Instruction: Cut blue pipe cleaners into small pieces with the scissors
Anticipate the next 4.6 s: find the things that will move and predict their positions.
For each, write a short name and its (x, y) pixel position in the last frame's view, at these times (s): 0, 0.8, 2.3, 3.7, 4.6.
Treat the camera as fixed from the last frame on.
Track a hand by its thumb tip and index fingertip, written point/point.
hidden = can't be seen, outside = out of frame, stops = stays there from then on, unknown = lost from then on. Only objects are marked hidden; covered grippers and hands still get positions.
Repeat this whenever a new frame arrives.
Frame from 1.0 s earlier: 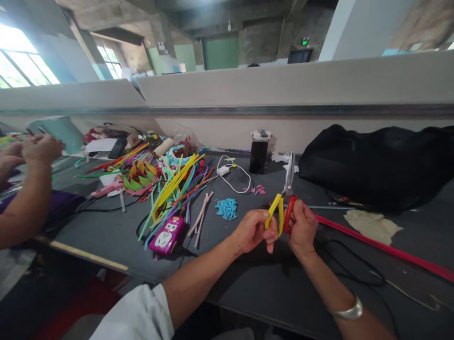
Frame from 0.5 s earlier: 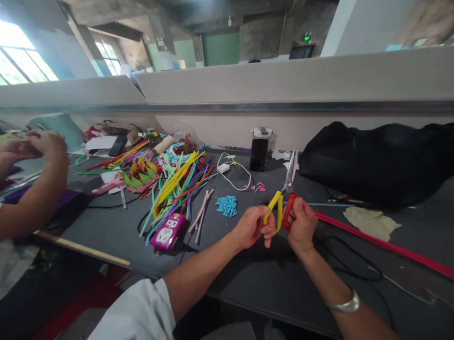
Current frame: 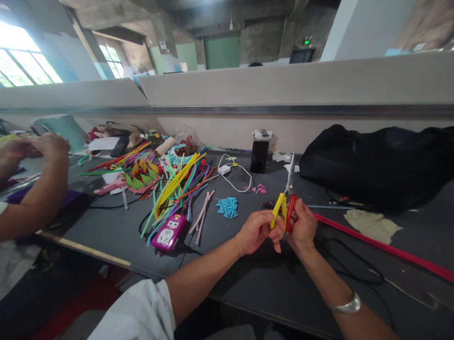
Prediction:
scissors with red and yellow handles: (287, 195) (290, 194) (286, 194) (280, 201) (275, 204)
left hand: (274, 218)/(282, 229) (276, 220)/(283, 230) (279, 219)/(291, 223) (276, 209)/(275, 210) (276, 216)/(276, 215)
right hand: (298, 200)/(294, 209) (299, 200)/(297, 212) (293, 198)/(282, 201) (273, 205)/(268, 197) (271, 211)/(269, 218)

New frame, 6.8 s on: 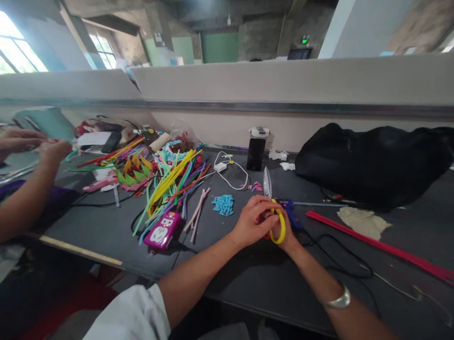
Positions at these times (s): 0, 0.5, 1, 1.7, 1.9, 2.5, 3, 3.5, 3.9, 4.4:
scissors with red and yellow handles: (272, 202) (285, 202) (291, 200) (287, 203) (286, 204) (287, 203) (288, 203) (289, 203) (292, 201) (288, 203)
left hand: (278, 218)/(282, 209) (264, 205)/(260, 189) (263, 202)/(264, 201) (264, 205)/(257, 208) (264, 204)/(256, 207) (262, 210)/(260, 206) (265, 206)/(259, 207) (264, 210)/(266, 205) (266, 210)/(269, 205) (266, 207)/(264, 207)
right hand: (260, 212)/(264, 214) (279, 199)/(270, 194) (281, 203)/(277, 190) (272, 213)/(270, 195) (271, 214)/(269, 195) (273, 213)/(270, 196) (273, 213)/(270, 198) (278, 211)/(274, 195) (281, 210)/(277, 195) (276, 213)/(271, 198)

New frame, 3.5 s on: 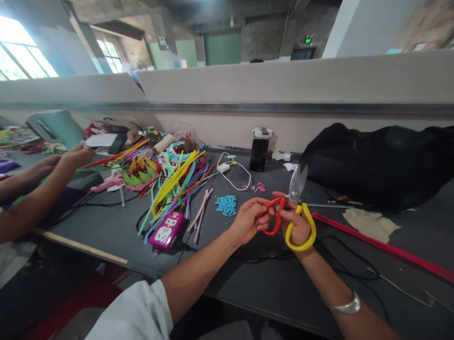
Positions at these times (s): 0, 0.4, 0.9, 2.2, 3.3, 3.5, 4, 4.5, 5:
scissors with red and yellow handles: (293, 203) (296, 201) (292, 203) (293, 203) (296, 200) (296, 199) (303, 194) (289, 209) (285, 213)
left hand: (268, 209)/(270, 205) (269, 210)/(273, 205) (269, 207)/(267, 207) (271, 208)/(272, 207) (272, 207)/(274, 207) (275, 210)/(272, 213) (247, 189)/(246, 195) (236, 207)/(236, 207) (232, 208)/(233, 209)
right hand: (282, 212)/(277, 195) (285, 210)/(281, 195) (280, 213)/(275, 198) (284, 212)/(279, 196) (287, 206)/(283, 194) (285, 204)/(281, 193) (286, 199)/(291, 181) (281, 212)/(284, 198) (281, 216)/(282, 203)

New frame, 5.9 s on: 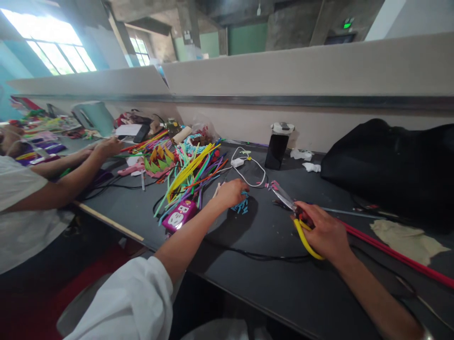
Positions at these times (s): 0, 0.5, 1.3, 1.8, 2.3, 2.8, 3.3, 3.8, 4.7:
short blue pipe cleaner piece: hidden hidden hidden hidden hidden (253, 190) (255, 188) (268, 214) (268, 214)
left hand: (243, 196)/(246, 193) (244, 193)/(245, 193) (238, 191)/(242, 188) (240, 193)/(242, 193) (244, 195)/(246, 194) (251, 189)/(250, 189) (253, 188)/(252, 188) (251, 200)/(254, 195) (257, 186)/(254, 189)

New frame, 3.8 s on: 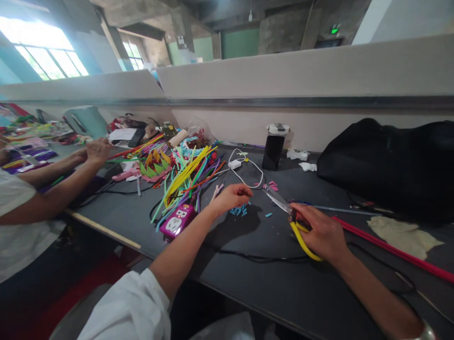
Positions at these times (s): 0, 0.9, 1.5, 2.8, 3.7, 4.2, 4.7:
left hand: (250, 202)/(253, 197) (256, 188)/(253, 191) stops
right hand: (296, 221)/(290, 207) (296, 222)/(290, 208) (295, 223)/(290, 209) (294, 225)/(287, 213) (295, 225)/(287, 214) (295, 226)/(286, 216) (295, 224)/(288, 212)

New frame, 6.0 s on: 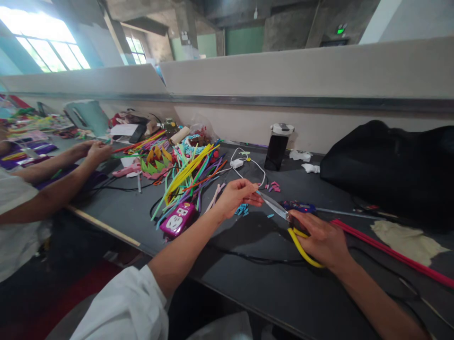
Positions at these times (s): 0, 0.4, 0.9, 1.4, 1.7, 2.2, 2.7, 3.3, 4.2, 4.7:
scissors with red and yellow handles: (291, 220) (291, 220) (291, 220) (291, 220) (292, 218) (300, 214) (300, 214) (291, 218) (300, 215) (294, 217)
short blue pipe cleaner piece: (270, 216) (270, 216) (270, 216) (270, 216) (270, 216) (270, 216) (275, 220) (283, 224) (285, 221) (261, 193)
left hand: (260, 186)/(255, 192) (261, 187)/(255, 192) (261, 186)/(255, 191) (261, 186)/(255, 191) (258, 185)/(254, 191) (257, 206)/(258, 205) (271, 215)/(269, 216) (287, 223)/(280, 225) (285, 222)/(281, 221) (260, 193)/(256, 193)
right hand: (298, 226)/(290, 214) (297, 227)/(290, 214) (296, 226)/(290, 214) (298, 227)/(290, 215) (300, 224)/(292, 213) (303, 219)/(300, 207) (303, 219)/(299, 206) (294, 225)/(290, 206) (291, 220)/(294, 207) (293, 222)/(292, 210)

